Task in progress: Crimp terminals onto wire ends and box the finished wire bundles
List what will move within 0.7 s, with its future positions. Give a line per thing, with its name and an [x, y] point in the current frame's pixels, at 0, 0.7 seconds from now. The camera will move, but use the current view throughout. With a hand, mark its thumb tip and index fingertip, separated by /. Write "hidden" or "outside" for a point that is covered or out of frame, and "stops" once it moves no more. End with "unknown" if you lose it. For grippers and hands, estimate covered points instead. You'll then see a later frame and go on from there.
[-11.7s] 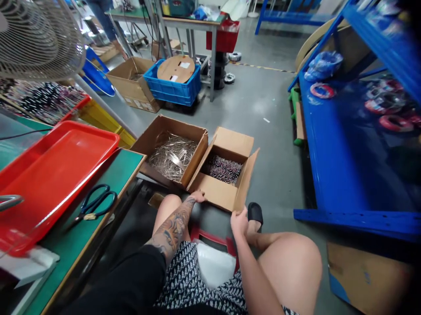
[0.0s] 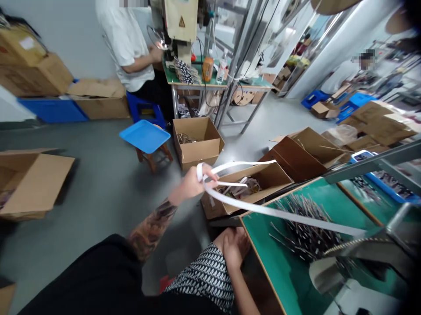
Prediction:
white paper strip: [220, 194] [196, 233]
left hand: [220, 182]/[215, 183] [170, 238]/[183, 227]
right hand: [226, 234]/[230, 232] [195, 179]/[194, 178]

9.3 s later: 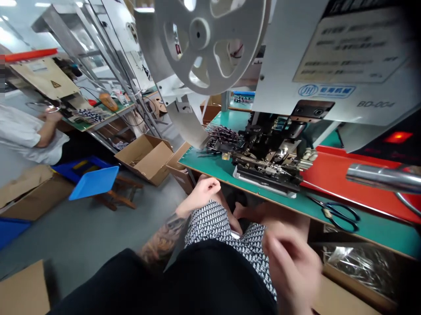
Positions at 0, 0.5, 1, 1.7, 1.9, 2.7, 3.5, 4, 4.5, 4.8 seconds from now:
short thin lead wire: hidden [235, 201] [239, 194] [232, 187] [226, 189] [222, 203] [231, 215] [225, 222] [219, 228] [231, 232]
left hand: [220, 184]/[218, 190] [233, 202]/[230, 208] [240, 195]/[239, 198] [231, 184]/[229, 191] [227, 180]/[223, 190] [223, 199]/[221, 200] [233, 210]/[230, 209] [234, 235]/[234, 232] [226, 224]/[224, 223] [181, 189]/[185, 196]
right hand: [266, 236]/[262, 236] [239, 195]/[236, 200] [241, 194]/[239, 194] [240, 195]/[237, 193] [232, 199]/[229, 200] [221, 205]/[221, 213] [233, 214]/[232, 220] unknown

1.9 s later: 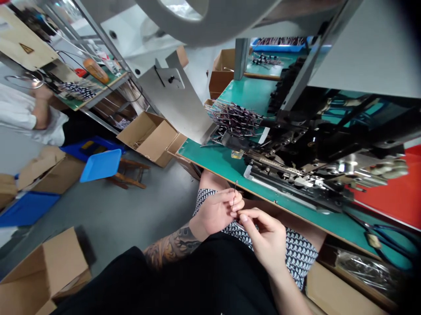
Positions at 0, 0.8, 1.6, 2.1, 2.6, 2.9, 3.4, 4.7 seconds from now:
short thin lead wire: [235, 203] [228, 218] [239, 228] [231, 234] [223, 239] [236, 234] [234, 236] [275, 224]
left hand: [237, 195]/[230, 203] [230, 214]/[227, 213] [242, 225]/[238, 221] [240, 248]/[240, 243] [231, 237]/[229, 232] [182, 186]/[186, 193] [171, 143]/[176, 144] [221, 193]/[221, 189]
right hand: [241, 216]/[237, 217] [227, 220]/[226, 228] [241, 227]/[239, 231] unknown

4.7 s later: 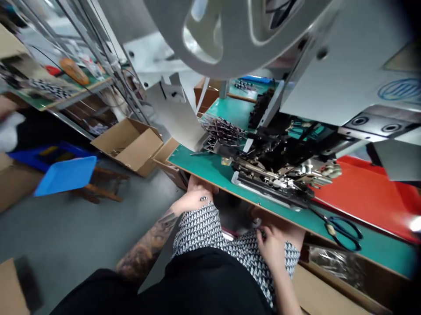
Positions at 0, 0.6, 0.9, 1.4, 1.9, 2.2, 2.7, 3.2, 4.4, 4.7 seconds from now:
short thin lead wire: [257, 224] [260, 217] [263, 213] [268, 202] [272, 200] [272, 198] [277, 189] stops
black-sleeved wire: [198, 154] [209, 149] [206, 171] [256, 192] [266, 193] [271, 189] [277, 178] [278, 174] [277, 178] [279, 175]
left hand: [209, 198]/[209, 195] [205, 157]/[206, 153] [195, 177]/[197, 178] [247, 202]/[254, 203] [256, 203]/[257, 205] [256, 200]/[258, 201] [259, 190]/[262, 193] [259, 187]/[261, 190] [258, 189]/[258, 194] [258, 188]/[262, 189]
right hand: [257, 229]/[257, 228] [275, 230]/[280, 230] [265, 225]/[267, 223] [272, 204]/[266, 205] [277, 200]/[274, 209] [275, 196]/[270, 204] [283, 186]/[277, 198] [281, 183]/[276, 194] [280, 188]/[276, 196] [282, 183]/[277, 196]

